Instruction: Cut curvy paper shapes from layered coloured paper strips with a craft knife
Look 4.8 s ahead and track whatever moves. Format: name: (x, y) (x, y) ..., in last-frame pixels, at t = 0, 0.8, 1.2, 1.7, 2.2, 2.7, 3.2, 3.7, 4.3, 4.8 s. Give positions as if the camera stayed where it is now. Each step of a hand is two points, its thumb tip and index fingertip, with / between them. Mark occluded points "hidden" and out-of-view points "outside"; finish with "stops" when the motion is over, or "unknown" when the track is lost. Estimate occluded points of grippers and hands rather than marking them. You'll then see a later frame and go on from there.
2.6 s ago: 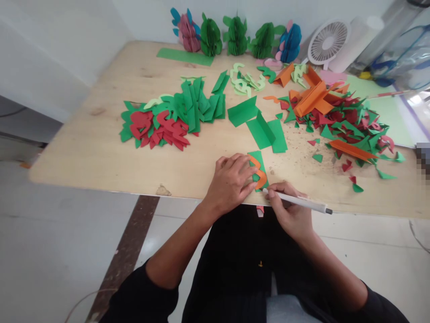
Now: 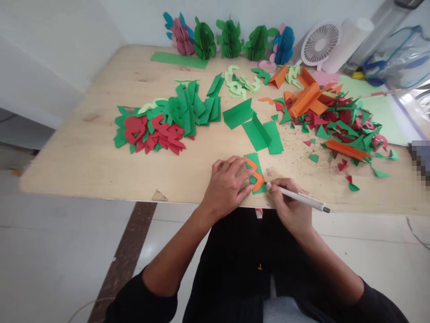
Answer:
white pen-shaped craft tool: (297, 197) (280, 205) (276, 206) (275, 207) (275, 207) (274, 207) (275, 208) (275, 208) (279, 167) (276, 169)
left hand: (251, 184)/(254, 175) (253, 184)/(255, 175) (252, 185)/(254, 175) (245, 179)/(248, 168) (251, 188)/(248, 171) (252, 190)/(248, 171) (251, 190)/(248, 173) stops
right hand: (272, 186)/(270, 189) (266, 188)/(257, 177) (264, 189)/(257, 178) (263, 189)/(257, 178) (263, 189)/(257, 179) (263, 189)/(256, 180) (263, 189)/(255, 179) (263, 189)/(256, 180) (254, 161)/(254, 165) (253, 164)/(251, 165)

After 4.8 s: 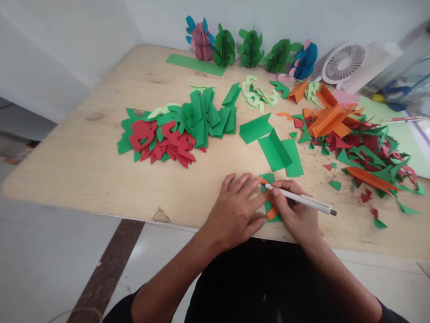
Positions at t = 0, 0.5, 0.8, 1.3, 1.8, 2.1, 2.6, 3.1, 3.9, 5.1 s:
white pen-shaped craft tool: (300, 199) (298, 199) (299, 202) (302, 206) (306, 210) (308, 210) (301, 213) (299, 216) (306, 191) (302, 182)
right hand: (273, 189)/(270, 189) (272, 190)/(269, 189) (274, 191)/(271, 192) (276, 194)/(273, 196) (279, 197)/(276, 197) (279, 197)/(277, 198) (279, 198)/(270, 191) (278, 198)/(270, 192) (277, 184)/(273, 195) (276, 183)/(272, 190)

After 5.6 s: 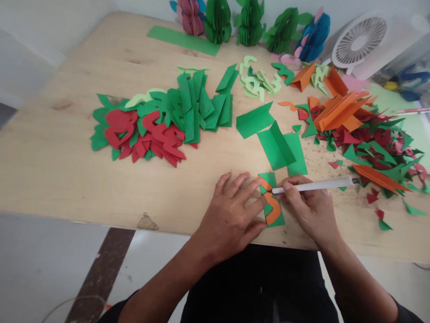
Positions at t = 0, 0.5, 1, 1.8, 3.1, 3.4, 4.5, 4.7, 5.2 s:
white pen-shaped craft tool: (314, 186) (314, 187) (306, 186) (305, 253) (326, 240) (316, 228) (313, 226) (313, 227) (317, 229)
left hand: (264, 223)/(266, 202) (264, 223)/(266, 202) (265, 225)/(266, 201) (267, 223)/(267, 202) (256, 247)/(267, 223) stops
right hand: (284, 184)/(279, 193) (283, 182)/(278, 192) (275, 182)/(271, 187) (282, 225)/(271, 212) (291, 222)/(280, 210) (279, 214)/(276, 212) stops

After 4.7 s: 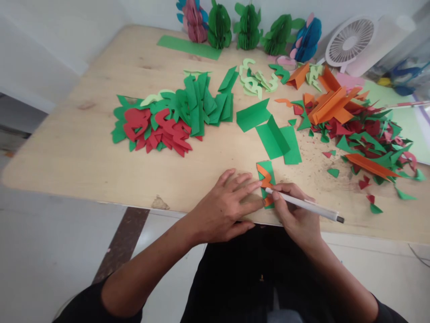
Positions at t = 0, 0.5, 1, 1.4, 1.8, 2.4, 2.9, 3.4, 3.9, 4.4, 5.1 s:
white pen-shaped craft tool: (304, 205) (307, 206) (311, 209) (314, 211) (314, 213) (315, 215) (315, 215) (314, 216) (311, 215) (316, 208) (304, 205)
right hand: (273, 193)/(271, 193) (276, 194)/(273, 193) (280, 197)/(277, 197) (282, 198)/(280, 199) (281, 198)/(280, 199) (282, 198)/(281, 200) (282, 199)/(281, 203) (281, 201)/(279, 204) (278, 202)/(276, 206) (282, 198)/(280, 199) (276, 194)/(273, 194)

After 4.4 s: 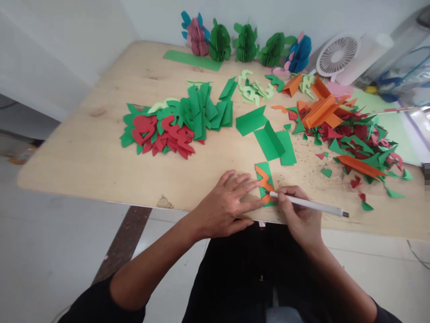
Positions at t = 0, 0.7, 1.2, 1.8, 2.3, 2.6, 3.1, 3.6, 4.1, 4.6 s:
white pen-shaped craft tool: (308, 204) (299, 201) (296, 201) (317, 203) (326, 209) (324, 209) (322, 209) (321, 209) (323, 211) (305, 211)
orange curvy paper template: (265, 185) (264, 184) (264, 184) (265, 186) (268, 189) (267, 187) (269, 191) (267, 188) (270, 189) (292, 190)
left hand: (253, 222)/(263, 204) (253, 223)/(264, 202) (253, 222)/(267, 201) (253, 223)/(262, 205) (257, 205)/(262, 192) (261, 189)/(262, 183) (262, 190)/(263, 191) (258, 176)/(266, 170) (256, 174)/(259, 175) (279, 181)/(280, 182)
right hand: (278, 195)/(276, 196) (272, 192)/(270, 192) (270, 192)/(268, 193) (289, 188)/(284, 187) (302, 194)/(295, 187) (302, 196)/(294, 190) (304, 198)/(294, 192) (304, 197)/(293, 191) (306, 197)/(295, 190) (295, 197)/(292, 189)

